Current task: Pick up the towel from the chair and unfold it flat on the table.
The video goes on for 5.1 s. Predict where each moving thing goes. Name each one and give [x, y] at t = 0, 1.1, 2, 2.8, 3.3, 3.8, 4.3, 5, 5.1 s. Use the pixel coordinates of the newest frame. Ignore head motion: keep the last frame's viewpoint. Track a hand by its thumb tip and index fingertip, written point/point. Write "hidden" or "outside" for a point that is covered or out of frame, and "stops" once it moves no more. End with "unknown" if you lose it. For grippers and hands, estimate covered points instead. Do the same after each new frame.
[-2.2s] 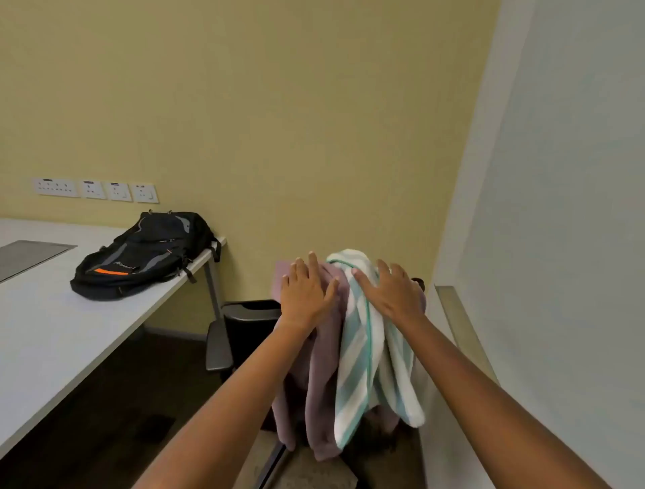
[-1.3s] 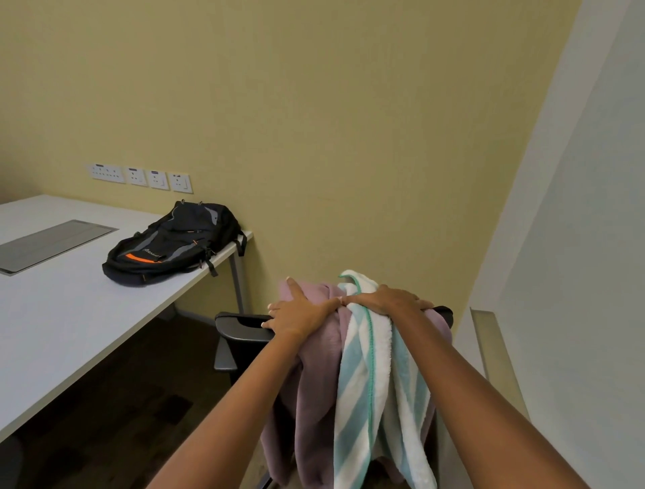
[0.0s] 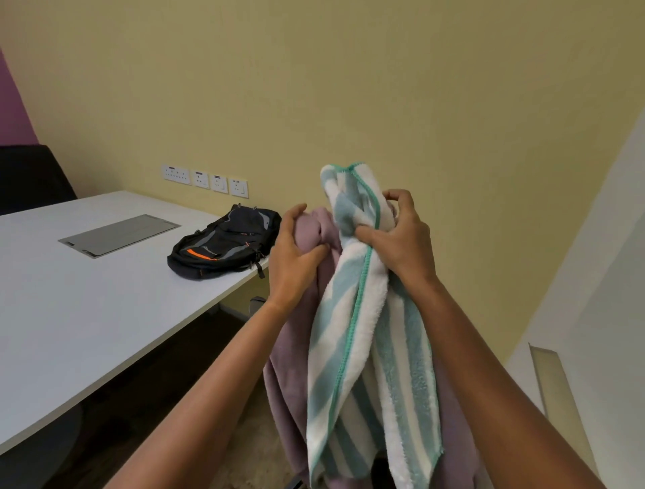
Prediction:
teal and white striped towel: [368, 328] [87, 327] [54, 276] [3, 237] outside outside outside outside outside
mauve hoodie: [297, 353] [83, 354] [79, 331] [14, 319] outside outside outside [11, 301] [13, 299]
left hand: [325, 248]/[307, 206] [75, 247]/[62, 204] [11, 255]/outside outside outside outside outside outside outside
right hand: [356, 228]/[379, 198] [68, 266]/[129, 224] [2, 252]/[5, 205] outside/[5, 213] outside outside outside outside outside

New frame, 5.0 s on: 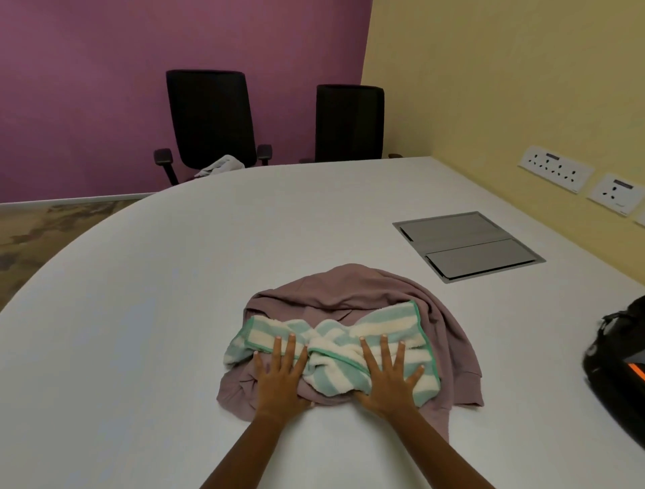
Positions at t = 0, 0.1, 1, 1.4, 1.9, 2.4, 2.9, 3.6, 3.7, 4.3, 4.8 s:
teal and white striped towel: [338, 348] [338, 342] [335, 281] [337, 276] [345, 270] [338, 302] [356, 314] [357, 450] [359, 456] [352, 457] [352, 457]
mauve hoodie: [353, 297] [352, 292] [339, 250] [342, 259] stops
left hand: [318, 428]/[306, 337] [320, 419]/[306, 337] [321, 331]/[309, 282] [316, 322]/[307, 287] [342, 292]/[348, 291] [271, 347]/[279, 324] [227, 341]/[246, 330] outside outside outside/[285, 485] [302, 446]/[286, 437]
right hand: [346, 390]/[366, 335] [345, 383]/[363, 329] [359, 285]/[357, 273] [374, 273]/[371, 274] [358, 290]/[348, 290] [399, 335]/[387, 322] [476, 373]/[476, 365] outside outside outside/[403, 471] [381, 406]/[380, 378]

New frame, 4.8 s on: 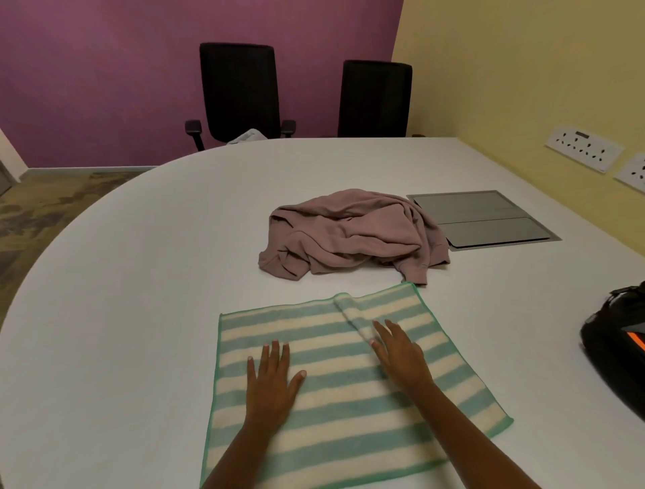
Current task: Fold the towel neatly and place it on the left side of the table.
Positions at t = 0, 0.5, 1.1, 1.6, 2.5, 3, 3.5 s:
teal and white striped towel: [343, 388] [343, 388] [343, 388] [343, 388] [343, 388] [354, 379] [311, 371]
left hand: [298, 365]/[285, 361] [284, 355]/[275, 343] [280, 350]/[270, 342] [279, 415]/[259, 407] [249, 434]/[229, 403] [213, 443]/[216, 427] [203, 420]/[217, 429]
right hand: [372, 339]/[374, 319] [384, 337]/[394, 318] [376, 365]/[378, 352] [407, 391]/[410, 380] [495, 448]/[516, 438] [475, 425]/[483, 428] [263, 396]/[259, 380]

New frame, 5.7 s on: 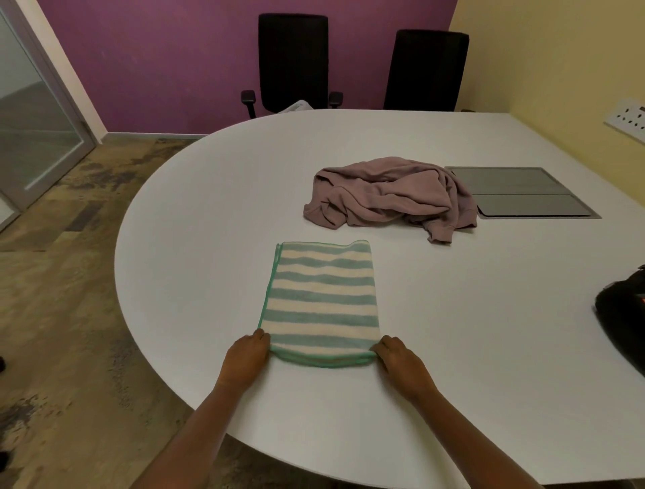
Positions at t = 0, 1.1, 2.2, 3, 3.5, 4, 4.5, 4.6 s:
teal and white striped towel: [322, 302] [326, 311] [332, 289] [332, 289] [332, 289] [337, 287] [330, 282] [323, 281]
left hand: [266, 380]/[260, 369] [279, 289]/[278, 302] [315, 297]/[309, 290] [313, 313]/[305, 298] [325, 310]/[319, 299] [335, 308]/[329, 286] [317, 280]/[331, 284] [306, 274]/[326, 282]
right hand: [381, 355]/[372, 363] [381, 294]/[381, 306] [355, 304]/[362, 297] [348, 310]/[351, 297] [379, 314]/[398, 309] [374, 298]/[374, 298] [334, 274]/[349, 256] [317, 277]/[333, 256]

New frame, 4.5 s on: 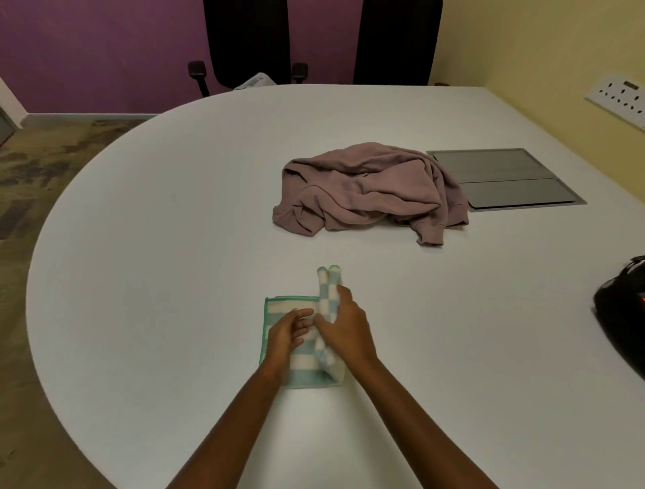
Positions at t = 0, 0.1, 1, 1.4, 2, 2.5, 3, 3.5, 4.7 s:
teal and white striped towel: [314, 338] [304, 333] [293, 333] [289, 333] [289, 333] [295, 339] [275, 314] [241, 271] [158, 244]
left hand: [296, 312]/[313, 316] [280, 305]/[306, 313] [270, 305]/[259, 295] [287, 337]/[283, 312] [283, 325]/[265, 300] [269, 317]/[263, 322] [245, 288]/[254, 296] [217, 278]/[224, 287] [166, 263]/[167, 266]
right hand: [316, 310]/[333, 282] [296, 315]/[313, 284] [278, 362]/[283, 360] [288, 337]/[289, 311] [290, 335]/[293, 303] [322, 315]/[318, 321] [282, 294]/[296, 283] [251, 251]/[263, 238] [161, 262]/[172, 248]

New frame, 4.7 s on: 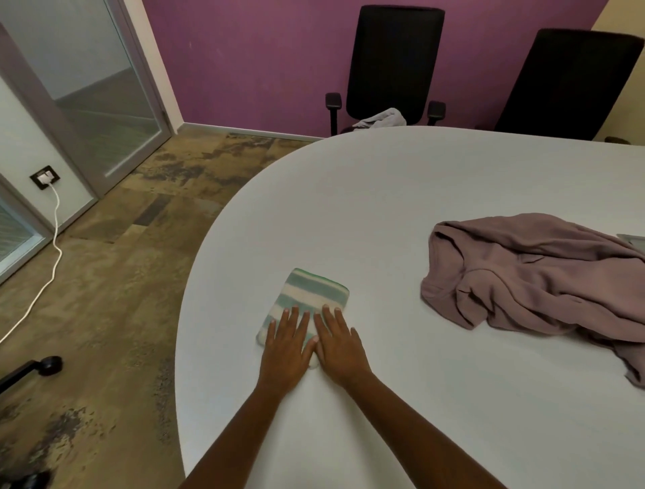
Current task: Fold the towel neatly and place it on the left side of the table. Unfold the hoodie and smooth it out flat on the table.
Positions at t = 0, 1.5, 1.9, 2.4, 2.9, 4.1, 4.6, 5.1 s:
mauve hoodie: [539, 277] [539, 277] [534, 283] [527, 328] [548, 365] [572, 480] [555, 468] [532, 435]
left hand: [313, 331]/[306, 327] [483, 317]/[464, 284] [484, 302]/[477, 280] [631, 486]/[596, 478] outside/[553, 439] outside/[463, 482] [585, 451]/[556, 413] [532, 420]/[500, 362]
right hand: [317, 338]/[317, 311] [576, 358]/[572, 344] [605, 360]/[607, 329] outside outside unknown

